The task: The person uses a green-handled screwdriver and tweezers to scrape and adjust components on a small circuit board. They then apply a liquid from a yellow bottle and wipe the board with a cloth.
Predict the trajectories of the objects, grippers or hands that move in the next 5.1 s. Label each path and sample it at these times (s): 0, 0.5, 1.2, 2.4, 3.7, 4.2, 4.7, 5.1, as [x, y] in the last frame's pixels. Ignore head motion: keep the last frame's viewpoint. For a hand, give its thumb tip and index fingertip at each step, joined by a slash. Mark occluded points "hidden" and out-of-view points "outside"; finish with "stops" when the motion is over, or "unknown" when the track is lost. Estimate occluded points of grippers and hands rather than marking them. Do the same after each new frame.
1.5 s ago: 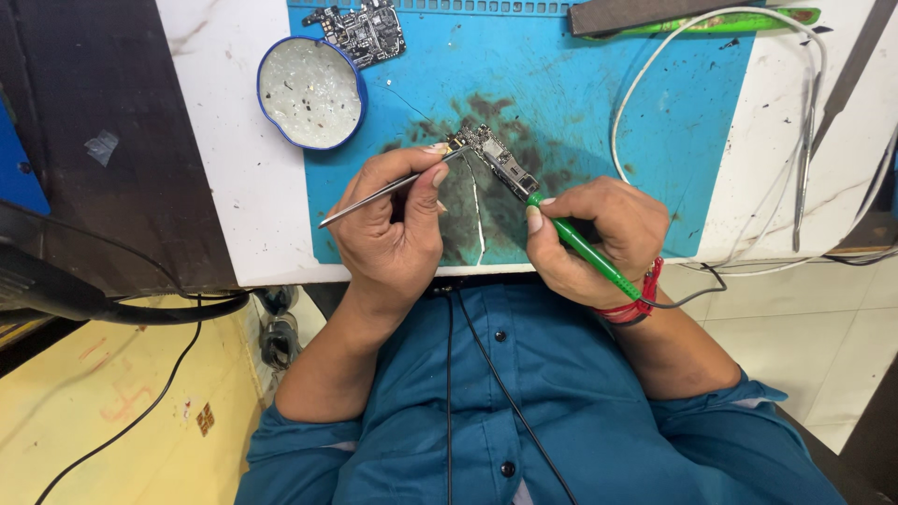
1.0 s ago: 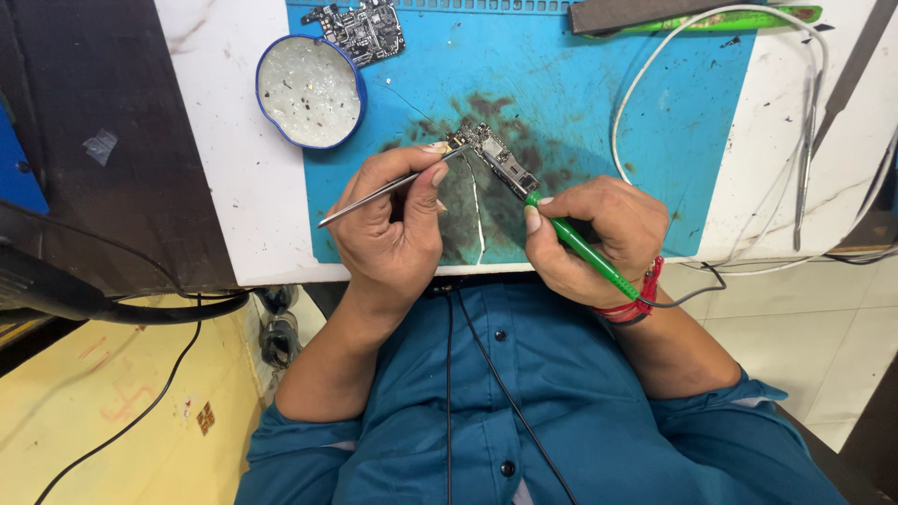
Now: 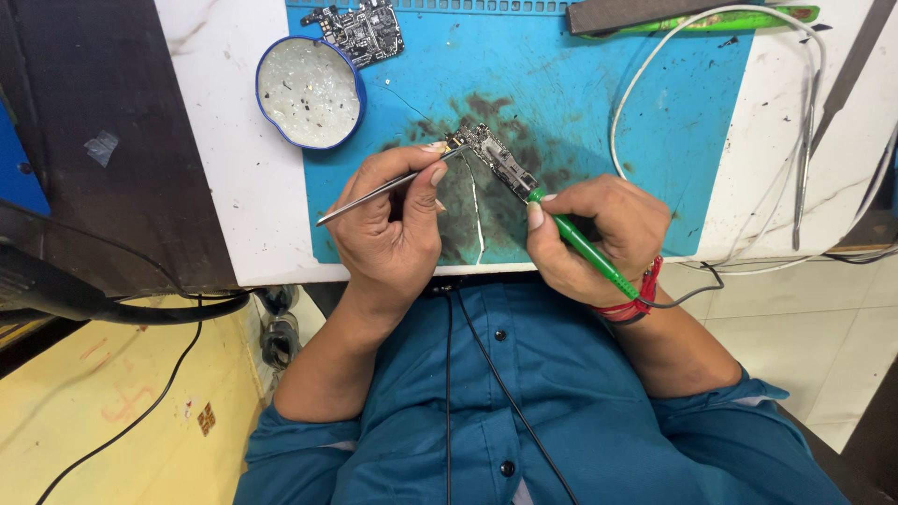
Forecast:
green-handled screwdriver: [561, 223] [566, 222] [566, 220] [556, 220] [549, 198] [571, 214] [658, 134] [664, 188]
narrow L-shaped circuit board: [497, 156] [497, 156] [497, 156] [497, 156] [482, 168] [501, 146] stops
right hand: [537, 203]/[556, 202] [541, 200]/[559, 201] [542, 200]/[560, 200] [531, 202]/[549, 199] [527, 192]/[515, 166] [546, 204]/[548, 158] [653, 103]/[657, 88] [656, 167]/[657, 143]

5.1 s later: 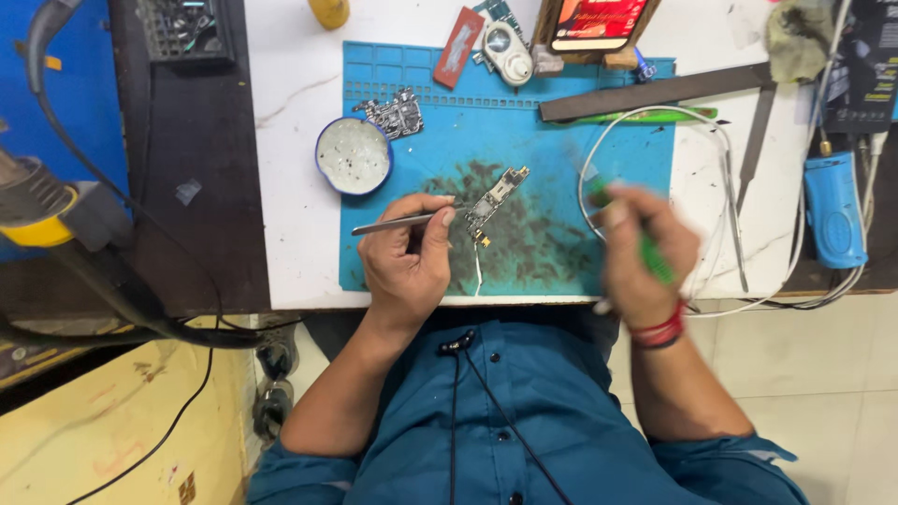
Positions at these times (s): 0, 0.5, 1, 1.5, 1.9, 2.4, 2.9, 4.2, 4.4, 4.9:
green-handled screwdriver: [622, 222] [541, 257] [537, 259] [541, 259] [536, 266] stops
right hand: [613, 205]/[613, 188] [523, 249]/[532, 240] [520, 251]/[530, 241] [521, 253]/[530, 242] stops

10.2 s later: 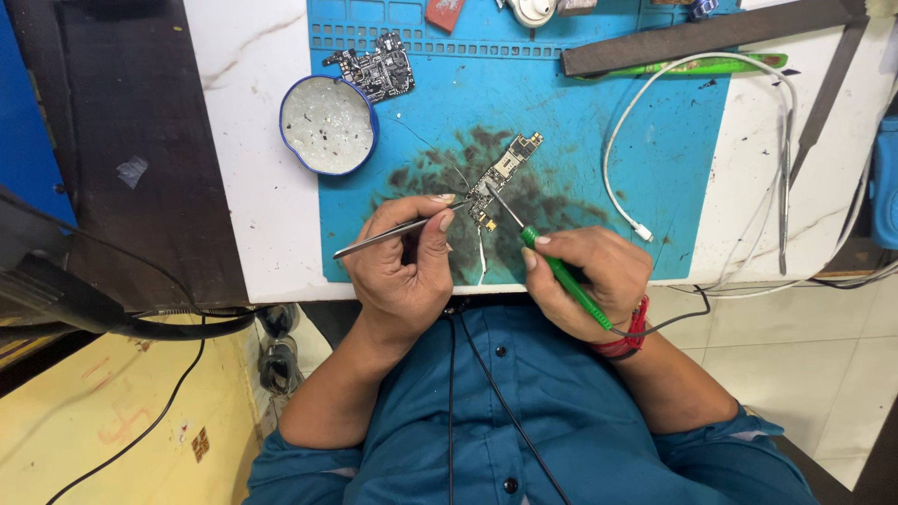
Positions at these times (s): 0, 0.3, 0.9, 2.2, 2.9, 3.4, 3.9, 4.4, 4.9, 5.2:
green-handled screwdriver: [551, 261] [549, 259] [553, 255] [561, 183] [572, 195] [565, 239] [562, 237] [557, 235] [560, 232] [577, 225]
metal tweezers: [400, 229] [399, 228] [400, 228] [391, 193] [401, 193] stops
left hand: [446, 211]/[439, 199] [444, 210]/[438, 199] [445, 210]/[437, 199] [439, 180]/[433, 167] [447, 181]/[442, 165] stops
right hand: [529, 252]/[541, 243] [529, 250]/[541, 241] [533, 247]/[545, 238] [519, 193]/[534, 153] [551, 219]/[574, 165] [547, 231]/[557, 220] [541, 230]/[552, 219] [542, 231]/[552, 217] [541, 228]/[552, 216] [560, 222]/[566, 203]

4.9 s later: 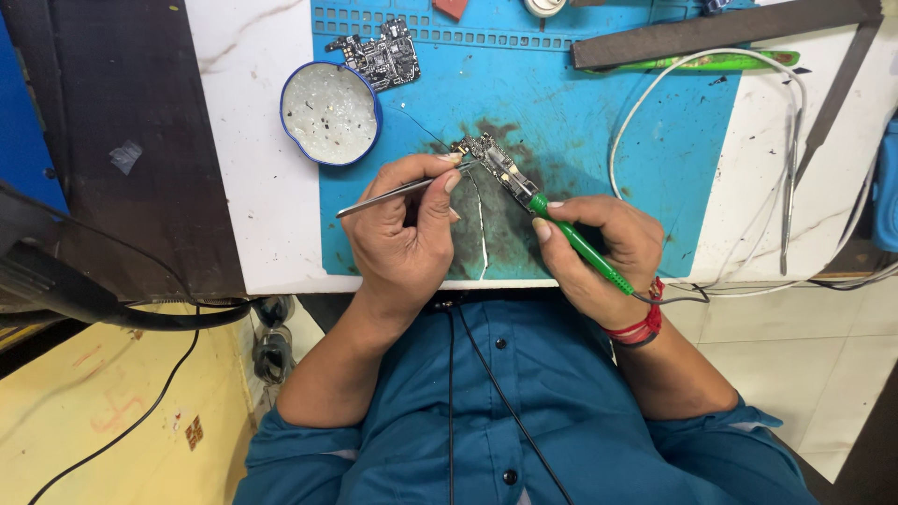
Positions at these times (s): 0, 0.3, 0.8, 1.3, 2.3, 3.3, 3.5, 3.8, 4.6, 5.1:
green-handled screwdriver: [563, 226] [579, 219] [815, 36] [818, 33] [575, 229] [573, 228] [570, 231] [573, 231] [572, 225] [586, 223]
right hand: [543, 221]/[554, 209] [563, 216]/[569, 196] [717, 17]/outside outside [553, 220]/[565, 211] [551, 224]/[561, 214] [551, 224]/[562, 214] [553, 224]/[563, 213] [548, 222]/[553, 198] [572, 220]/[569, 195]

